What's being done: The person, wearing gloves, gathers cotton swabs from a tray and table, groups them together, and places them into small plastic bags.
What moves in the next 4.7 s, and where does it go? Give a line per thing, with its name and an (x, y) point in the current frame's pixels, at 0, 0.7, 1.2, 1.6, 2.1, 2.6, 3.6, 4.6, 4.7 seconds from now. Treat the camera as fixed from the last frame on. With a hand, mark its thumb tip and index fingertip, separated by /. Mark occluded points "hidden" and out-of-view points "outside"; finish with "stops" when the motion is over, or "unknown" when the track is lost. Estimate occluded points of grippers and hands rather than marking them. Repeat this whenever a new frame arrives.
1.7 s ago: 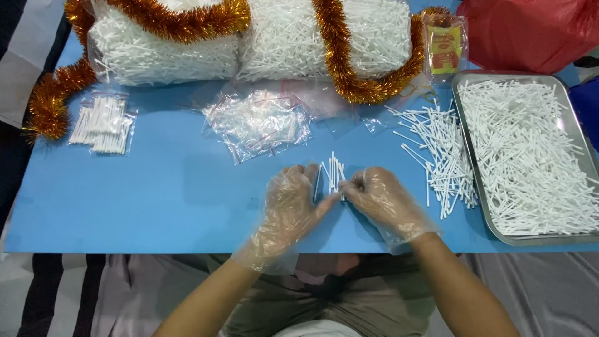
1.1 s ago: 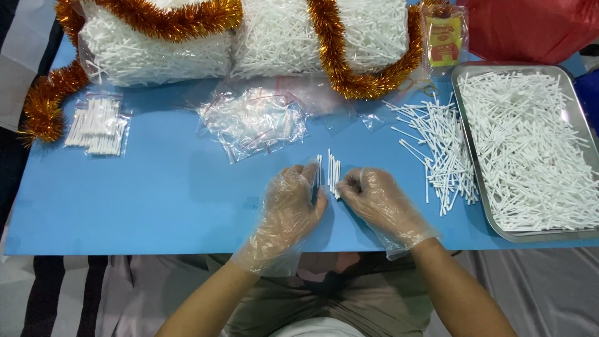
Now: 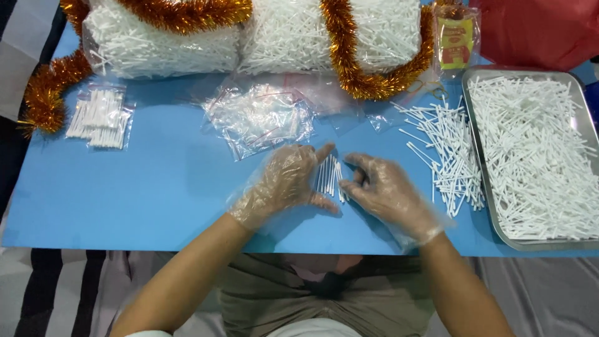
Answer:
small bunch of white cotton swabs: (330, 177) (354, 178) stops
small bunch of white cotton swabs: hidden hidden hidden hidden hidden (399, 121) (391, 123) (389, 131) (389, 132)
left hand: (336, 218)/(326, 148) (343, 197)/(326, 145) (369, 168)/(362, 154) (376, 132)/(372, 126) (368, 123)/(370, 113) (410, 120)/(406, 121) (395, 123)/(380, 143) (393, 132)/(388, 139) (394, 131)/(389, 139)
right hand: (343, 185)/(345, 163) (393, 171)/(398, 159) (417, 156)/(425, 142) (420, 151)/(423, 152) (425, 132)/(427, 135) (399, 129)/(398, 129) (452, 190)/(468, 194) (426, 157)/(438, 155) (426, 155)/(432, 152)

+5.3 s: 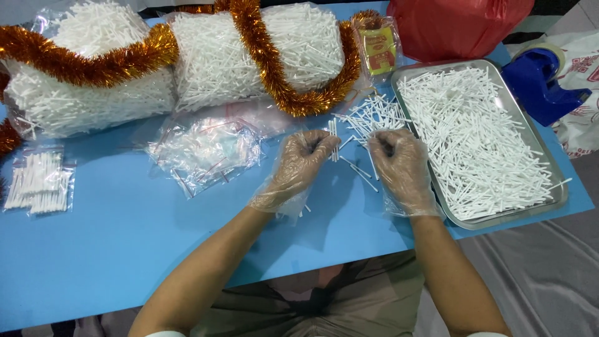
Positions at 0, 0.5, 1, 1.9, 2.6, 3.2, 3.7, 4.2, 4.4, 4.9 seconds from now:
small bunch of white cotton swabs: (333, 139) (322, 139) (325, 143) (319, 145) (314, 142) (317, 141) (317, 142) (331, 150) stops
left hand: (335, 135)/(336, 148) (326, 136)/(331, 144) (331, 144)/(333, 151) (324, 145)/(328, 148) (316, 140)/(321, 143) (321, 140)/(327, 143) (319, 143)/(323, 146) (334, 150)/(340, 153) (338, 149)/(344, 150) (340, 150)/(344, 153)
right hand: (370, 140)/(372, 140) (358, 138)/(345, 139) (328, 138)/(334, 119) (361, 145)/(350, 134) (364, 125)/(358, 121) (353, 131)/(363, 129) (343, 141)/(353, 121) (327, 147)/(333, 146) (331, 147)/(334, 148) (330, 149)/(337, 155)

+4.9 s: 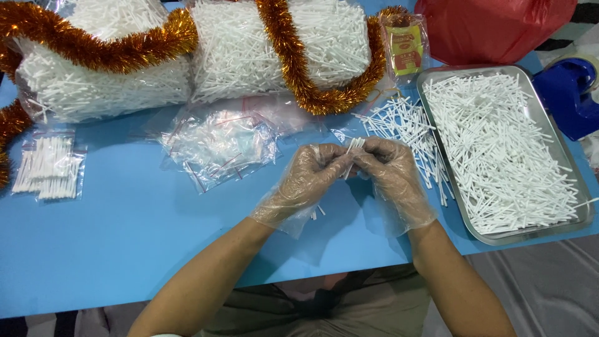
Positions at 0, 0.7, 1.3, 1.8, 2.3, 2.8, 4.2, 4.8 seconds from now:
small bunch of white cotton swabs: (353, 155) (347, 170) (323, 188) (313, 187) stops
left hand: (365, 153)/(366, 156) (345, 175)/(340, 173) (279, 198)/(275, 194) (288, 207)/(277, 209) (283, 199)/(279, 205) (316, 192)/(315, 186) (318, 138)/(319, 141) (323, 138)/(328, 137)
right hand: (351, 150)/(357, 156) (332, 166)/(338, 173) (315, 180)/(325, 171) (312, 200)/(318, 187) (361, 184)/(373, 169) (375, 178)/(379, 178) (344, 148)/(342, 153) (324, 148)/(321, 151)

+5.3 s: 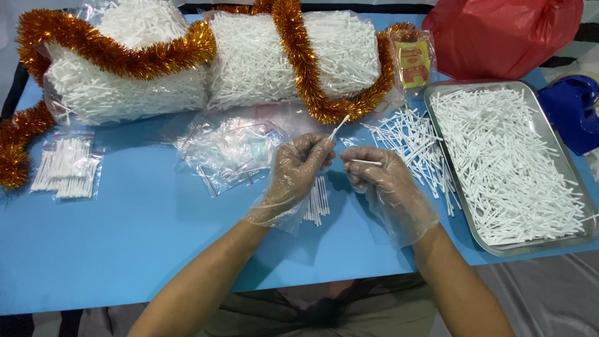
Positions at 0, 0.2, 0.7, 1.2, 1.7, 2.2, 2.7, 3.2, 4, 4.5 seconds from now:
small bunch of white cotton swabs: (334, 133) (335, 134) (344, 144) (348, 148) (353, 149) (347, 154) (351, 156) (347, 155) (336, 144) (335, 141)
left hand: (329, 140)/(334, 150) (331, 140)/(332, 150) (345, 142)/(346, 147) (346, 154)/(350, 149) (343, 160)/(349, 145) (341, 170)/(342, 140) (347, 172)/(344, 146) (339, 160)/(343, 165) (329, 151)/(334, 150) (330, 150)/(334, 153)
right hand: (348, 168)/(343, 159) (345, 164)/(340, 163) (330, 159)/(329, 169) (341, 154)/(341, 164) (347, 153)/(346, 164) (336, 156)/(338, 159) (342, 156)/(343, 167) (373, 146)/(373, 143) (395, 147)/(398, 144) (401, 148)/(398, 139)

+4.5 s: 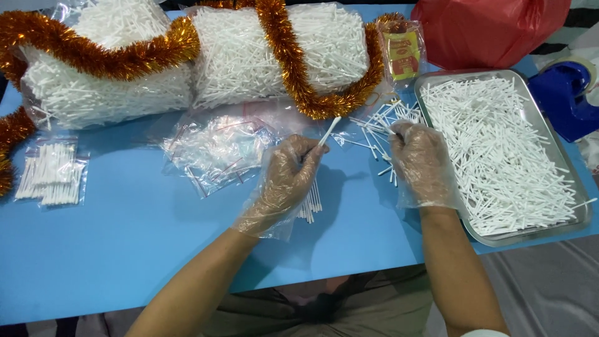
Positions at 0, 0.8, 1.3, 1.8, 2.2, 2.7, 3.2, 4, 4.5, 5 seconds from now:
small bunch of white cotton swabs: (327, 135) (328, 133) (304, 120) (321, 133) (323, 136) (305, 117) (326, 133) (323, 137) (319, 136) (318, 136)
left hand: (322, 144)/(326, 146) (325, 142)/(328, 147) (306, 132)/(314, 135) (311, 138)/(307, 159) (308, 142)/(307, 157) (303, 128)/(311, 133) (323, 143)/(331, 150) (328, 145)/(334, 160) (323, 144)/(329, 153) (322, 145)/(328, 153)
right hand: (394, 139)/(391, 130) (399, 132)/(398, 122) (337, 144)/(344, 137) (328, 133)/(326, 127) (329, 129)/(331, 120) (332, 126)/(343, 112) (315, 138)/(321, 138) (338, 125)/(340, 124) (383, 131)/(388, 131) (381, 123)/(381, 125)

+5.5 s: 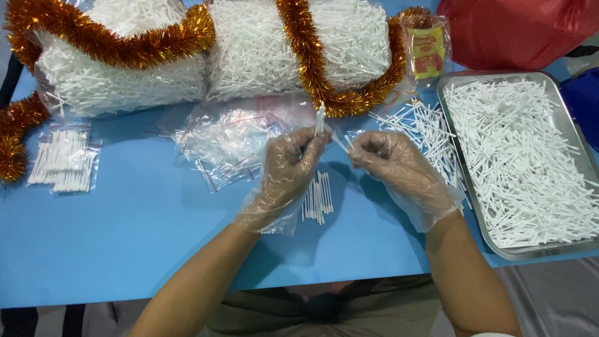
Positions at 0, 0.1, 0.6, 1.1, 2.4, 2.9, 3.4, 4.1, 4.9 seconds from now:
small bunch of white cotton swabs: (319, 126) (317, 122) (323, 131) (327, 130) (342, 139) (343, 156) (342, 147) (321, 188) (317, 193)
left hand: (328, 130)/(335, 142) (323, 129)/(330, 141) (335, 136)/(341, 144) (334, 139)/(341, 147) (344, 151)/(349, 163) (347, 160)/(347, 179) (344, 153)/(345, 174) (303, 199)/(296, 199) (298, 189)/(291, 194)
right hand: (342, 152)/(345, 156) (342, 151)/(346, 155) (328, 146)/(333, 147) (335, 144)/(341, 140) (338, 138)/(345, 145) (350, 138)/(340, 129) (337, 140)/(335, 152) (319, 187)/(324, 192) (335, 187)/(337, 185)

